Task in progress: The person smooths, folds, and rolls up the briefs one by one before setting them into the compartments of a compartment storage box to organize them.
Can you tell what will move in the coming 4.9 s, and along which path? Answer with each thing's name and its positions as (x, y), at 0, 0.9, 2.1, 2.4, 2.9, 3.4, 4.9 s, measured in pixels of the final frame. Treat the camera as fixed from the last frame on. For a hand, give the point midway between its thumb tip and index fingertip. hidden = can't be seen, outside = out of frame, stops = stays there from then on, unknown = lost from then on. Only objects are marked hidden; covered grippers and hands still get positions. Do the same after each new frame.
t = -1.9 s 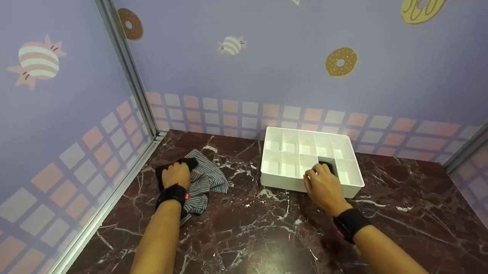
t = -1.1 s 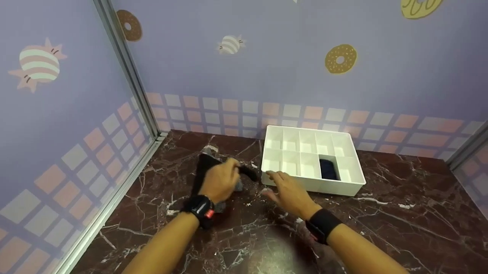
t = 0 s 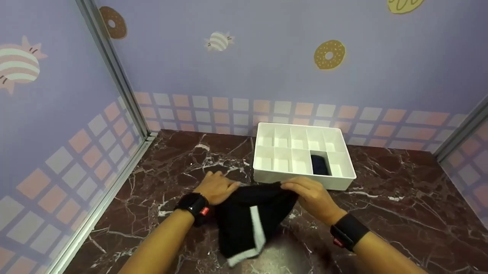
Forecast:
black briefs with white trim: (250, 215) (287, 217) (282, 225) (283, 225) (283, 222) (289, 223) (301, 227)
gray striped briefs: hidden hidden hidden hidden (219, 204) (212, 195) (190, 195)
left hand: (237, 181) (248, 186) (232, 191) (234, 194) (205, 186) (200, 175) (260, 220)
right hand: (285, 183) (334, 191) (320, 199) (310, 211) (317, 213) (318, 212) (350, 230)

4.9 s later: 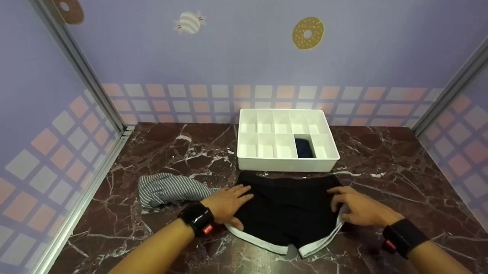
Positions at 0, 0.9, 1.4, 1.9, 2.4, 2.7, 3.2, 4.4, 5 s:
black briefs with white trim: (288, 211) (292, 210) (294, 211) (291, 213) (294, 214) (294, 213) (293, 216) (286, 219) (317, 218)
left hand: (247, 208) (241, 210) (235, 214) (237, 203) (247, 199) (243, 202) (241, 206) (224, 230) (280, 217)
right hand: (335, 210) (322, 206) (325, 207) (320, 201) (326, 204) (328, 204) (327, 203) (246, 178) (286, 164)

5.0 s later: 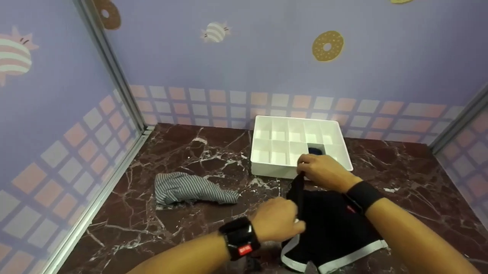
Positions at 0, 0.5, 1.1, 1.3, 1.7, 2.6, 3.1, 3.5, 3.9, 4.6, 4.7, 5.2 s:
black briefs with white trim: (328, 227) (341, 219) (348, 214) (350, 217) (353, 223) (346, 232) (340, 231) (339, 232) (337, 236) (335, 234) (333, 235) (320, 227)
left hand: (291, 222) (352, 221) (390, 243) (384, 250) (342, 254) (318, 249) (316, 262) (309, 258) (304, 259) (300, 257) stops
right hand: (299, 172) (342, 172) (364, 182) (366, 189) (357, 194) (321, 195) (316, 191) (316, 196) (306, 200) (307, 197) (308, 195) (331, 195)

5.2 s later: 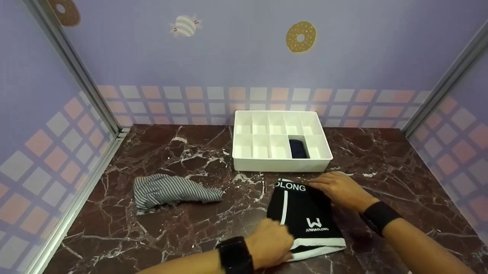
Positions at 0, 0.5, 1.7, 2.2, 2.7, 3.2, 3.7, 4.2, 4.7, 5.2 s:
black briefs with white trim: (303, 216) (302, 213) (283, 208) (281, 210) (274, 217) (276, 220) (276, 215) (279, 211) (276, 203) (275, 200)
left hand: (284, 249) (331, 249) (260, 233) (254, 234) (255, 237) (253, 242) (255, 222) (256, 198) (254, 181) (254, 178)
right hand: (313, 184) (314, 187) (302, 235) (303, 237) (303, 241) (300, 241) (303, 227) (301, 206) (296, 188) (293, 183)

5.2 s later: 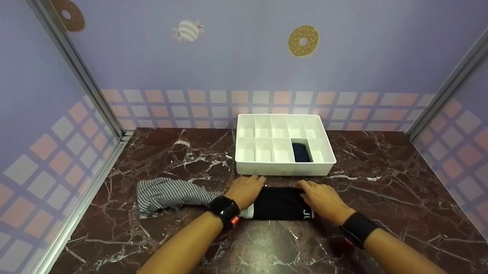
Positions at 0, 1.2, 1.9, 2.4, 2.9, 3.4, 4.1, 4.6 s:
black briefs with white trim: (278, 204) (278, 215) (281, 214) (280, 211) (279, 209) stops
left hand: (257, 182) (256, 229) (271, 239) (269, 238) (278, 239) (274, 229) (271, 223) (268, 217)
right hand: (296, 187) (287, 194) (285, 201) (285, 247) (290, 238) (290, 232) (283, 228) (281, 227)

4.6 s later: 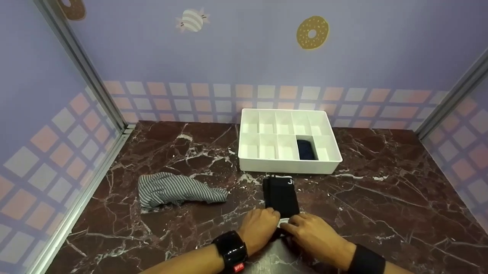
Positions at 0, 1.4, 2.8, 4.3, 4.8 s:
black briefs with white trim: (281, 204) (286, 206) (284, 206) (285, 209) (284, 215)
right hand: (284, 226) (291, 227) (291, 220) (288, 210) (286, 220)

